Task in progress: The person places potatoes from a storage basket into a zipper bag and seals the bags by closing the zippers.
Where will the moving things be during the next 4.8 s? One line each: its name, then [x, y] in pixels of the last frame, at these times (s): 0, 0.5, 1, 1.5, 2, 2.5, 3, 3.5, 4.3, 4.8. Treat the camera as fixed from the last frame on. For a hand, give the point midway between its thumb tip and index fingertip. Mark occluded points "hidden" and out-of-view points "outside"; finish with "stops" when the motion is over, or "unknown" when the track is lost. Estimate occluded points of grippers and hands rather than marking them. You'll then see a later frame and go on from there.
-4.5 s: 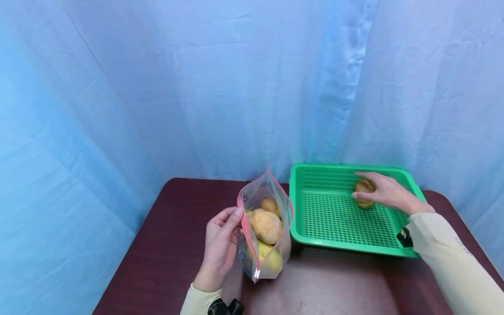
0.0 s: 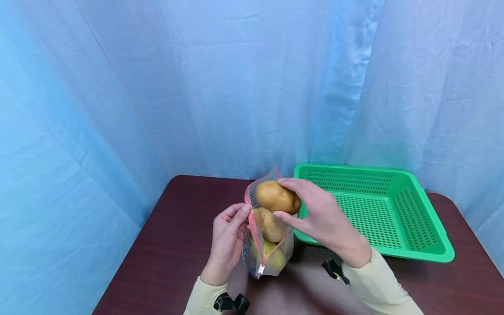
brown potato: [277, 197] [269, 197] [269, 197] [260, 197] [256, 200] [257, 201] [251, 202] [251, 202] [247, 201] [238, 204]
clear Toy Story zipper bag: [269, 231] [268, 231] [269, 230] [268, 229] [266, 229] [265, 230] [263, 230] [262, 229] [259, 226] [258, 224]
left hand: [253, 206] [253, 206] [252, 207] [252, 213] [237, 196] [255, 168] [242, 169] [241, 169] [235, 169] [216, 176]
right hand: [280, 199] [271, 199] [299, 198] [288, 197] [280, 194] [283, 199] [306, 215] [301, 253] [294, 258] [308, 226]

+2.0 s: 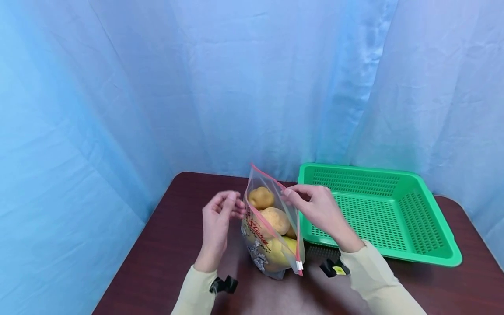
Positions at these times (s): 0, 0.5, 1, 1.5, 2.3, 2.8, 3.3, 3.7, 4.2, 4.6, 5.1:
brown potato: [261, 199] [263, 200] [256, 200] [256, 201] [253, 199] [244, 202] [235, 211] [233, 215] stops
clear Toy Story zipper bag: [271, 228] [270, 229] [268, 228] [267, 228] [264, 225] [263, 222] [261, 224] [258, 228] stops
left hand: [243, 194] [261, 167] [248, 167] [247, 167] [241, 167] [221, 174] [208, 187] [205, 196] [203, 187] [227, 183] [283, 194]
right hand: [285, 194] [288, 199] [311, 215] [306, 253] [299, 257] [314, 226] [319, 204] stops

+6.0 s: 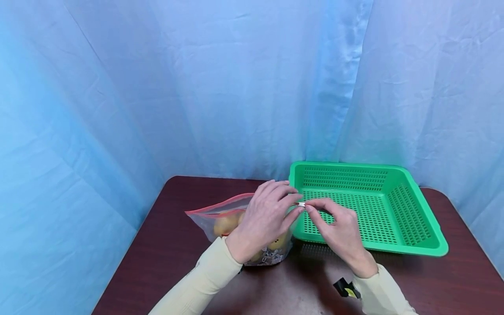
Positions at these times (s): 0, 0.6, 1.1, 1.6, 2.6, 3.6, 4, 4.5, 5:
left hand: [307, 204] [305, 205] [295, 205] [299, 207] [292, 208] [282, 208] [278, 208] [274, 209] [268, 209]

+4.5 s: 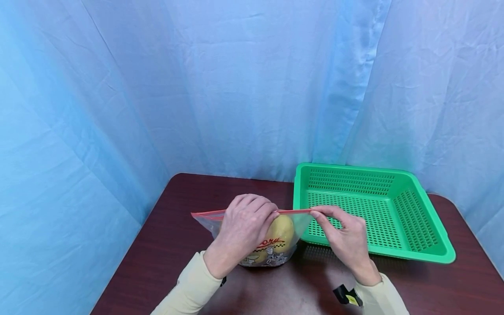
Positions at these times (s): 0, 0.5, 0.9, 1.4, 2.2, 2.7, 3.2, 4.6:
left hand: [281, 210] [276, 210] [274, 209] [272, 210] [267, 210] [263, 210] [259, 211] [247, 209]

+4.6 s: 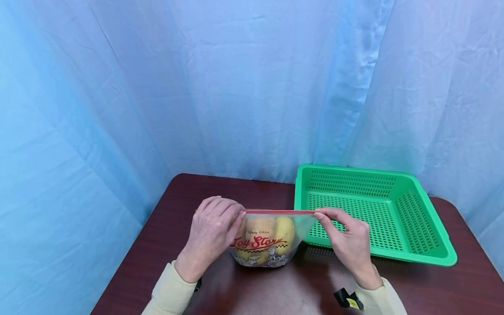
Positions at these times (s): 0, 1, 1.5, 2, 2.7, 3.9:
left hand: [249, 210] [241, 209] [237, 208] [235, 208] [230, 208] [217, 205]

